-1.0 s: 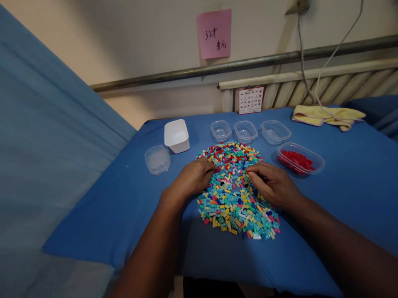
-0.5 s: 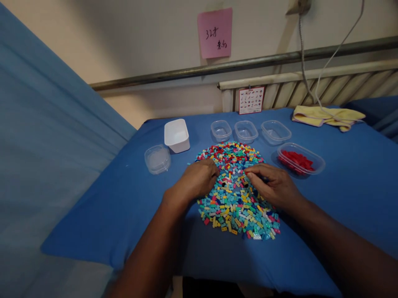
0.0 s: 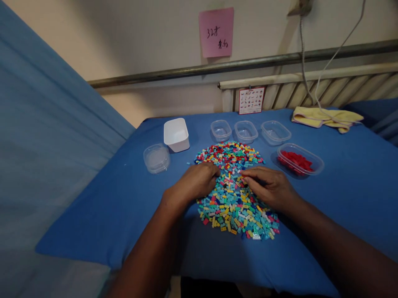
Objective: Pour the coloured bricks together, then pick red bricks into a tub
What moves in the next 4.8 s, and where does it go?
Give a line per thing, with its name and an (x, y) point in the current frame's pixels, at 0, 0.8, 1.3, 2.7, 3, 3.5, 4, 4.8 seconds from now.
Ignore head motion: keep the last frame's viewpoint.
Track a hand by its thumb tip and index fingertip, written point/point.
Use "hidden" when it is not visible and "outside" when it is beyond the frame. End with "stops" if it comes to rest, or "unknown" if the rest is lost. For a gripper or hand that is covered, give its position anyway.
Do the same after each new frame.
left hand: (213, 179)/(218, 181) (231, 170)/(231, 171) (244, 166)/(240, 165) (247, 172)/(244, 171) (248, 170)/(241, 166) (225, 168)/(231, 166) (227, 178)/(230, 179) (244, 175)/(244, 176)
right hand: (246, 180)/(240, 176) (241, 184)/(234, 181) (247, 176)/(238, 172) (246, 176)/(244, 174) (245, 178)/(241, 173) (249, 168)/(250, 164) (247, 177)/(245, 169) (242, 177)/(240, 174)

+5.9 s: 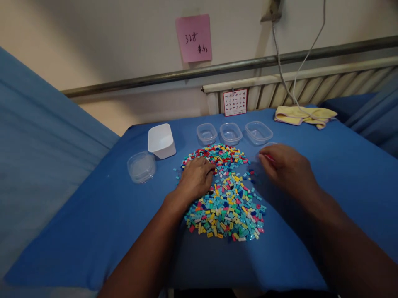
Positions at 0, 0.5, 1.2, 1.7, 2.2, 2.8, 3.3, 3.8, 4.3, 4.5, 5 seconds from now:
left hand: (211, 172)/(217, 170) (214, 175)/(217, 176) (229, 177)/(229, 176) (231, 179)/(227, 174) (231, 180)/(226, 176) (231, 176)/(228, 172) (231, 176)/(227, 172) (233, 175)/(229, 171) stops
right hand: (259, 159)/(257, 157) (232, 186)/(227, 184) (229, 176)/(229, 175) (231, 177)/(229, 178) (231, 177)/(229, 177) (232, 174)/(231, 174) (233, 174)/(231, 174) (234, 172)/(232, 172) stops

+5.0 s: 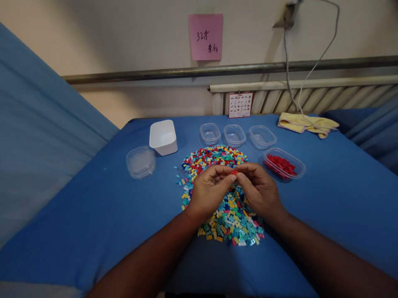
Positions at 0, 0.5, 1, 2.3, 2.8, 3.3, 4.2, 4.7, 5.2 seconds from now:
left hand: (238, 176)/(233, 173) (236, 175)/(232, 172) (235, 178)/(235, 173) (237, 178)/(235, 173) (238, 176)/(234, 172) (234, 173)/(231, 174) (237, 175)/(235, 177) (236, 176)/(233, 178) (232, 177)/(228, 180)
right hand: (238, 176)/(236, 172) (239, 178)/(235, 176) (239, 177)/(235, 174) (238, 178)/(234, 176) (237, 175)/(235, 176) (236, 177)/(232, 175) (234, 176)/(234, 175) (232, 179)/(231, 179) (232, 182)/(228, 180)

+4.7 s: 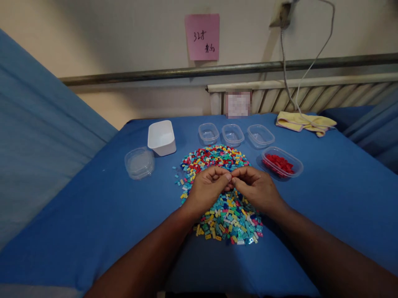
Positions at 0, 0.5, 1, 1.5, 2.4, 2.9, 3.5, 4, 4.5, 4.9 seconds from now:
left hand: (234, 176)/(231, 177) (230, 176)/(226, 179) (229, 180)/(228, 182) (206, 161)/(206, 159) (196, 171)/(202, 170) (202, 158)/(197, 176) (198, 180)/(204, 178) (197, 184)/(197, 184) (218, 179)/(213, 180) (227, 178)/(229, 170)
right hand: (230, 179)/(230, 179) (230, 181)/(227, 179) (228, 187)/(227, 188) (242, 176)/(240, 177) (241, 175)/(256, 189) (233, 169)/(247, 188) (232, 171)/(245, 190) (227, 180)/(241, 196) (223, 189)/(221, 181) (225, 184)/(223, 180)

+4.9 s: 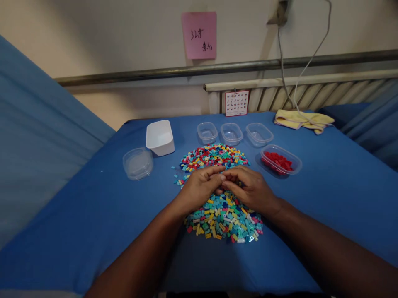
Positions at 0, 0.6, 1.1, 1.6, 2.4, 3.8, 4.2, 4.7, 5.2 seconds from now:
left hand: (226, 176)/(228, 169) (231, 179)/(238, 173) (196, 154)/(202, 188) (205, 165)/(201, 173) (199, 174)/(205, 170) (204, 180)/(205, 180) (203, 177)/(206, 176) (221, 178)/(218, 182) (216, 163)/(222, 162)
right hand: (224, 182)/(222, 179) (226, 184)/(227, 189) (234, 168)/(234, 172) (239, 165)/(241, 170) (268, 158)/(274, 146) (242, 162)/(243, 187) (224, 182)/(232, 190) (224, 184)/(220, 176) (234, 167)/(235, 171)

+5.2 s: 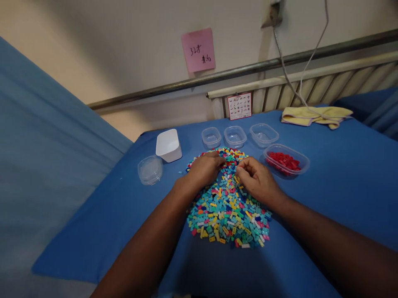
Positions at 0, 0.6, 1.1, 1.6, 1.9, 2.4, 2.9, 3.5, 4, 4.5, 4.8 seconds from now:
small red brick: hidden (232, 170) (228, 175) (231, 180) (260, 156) hidden hidden hidden hidden hidden hidden
left hand: (220, 165)/(226, 164) (226, 170)/(225, 167) (225, 177)/(228, 176) (222, 176)/(225, 176) (191, 158)/(192, 156) (183, 154)/(186, 155) (176, 153)/(188, 151) (193, 160)/(198, 159) (193, 173)/(199, 173) (195, 174)/(202, 173) (194, 178)/(199, 176)
right hand: (236, 169)/(238, 173) (232, 173)/(230, 171) (227, 179)/(224, 176) (231, 180)/(228, 179) (261, 158)/(259, 154) (286, 150)/(283, 144) (241, 179)/(238, 163) (231, 193)/(225, 175) (232, 189)/(224, 186) (233, 185)/(229, 191) (233, 187)/(229, 190)

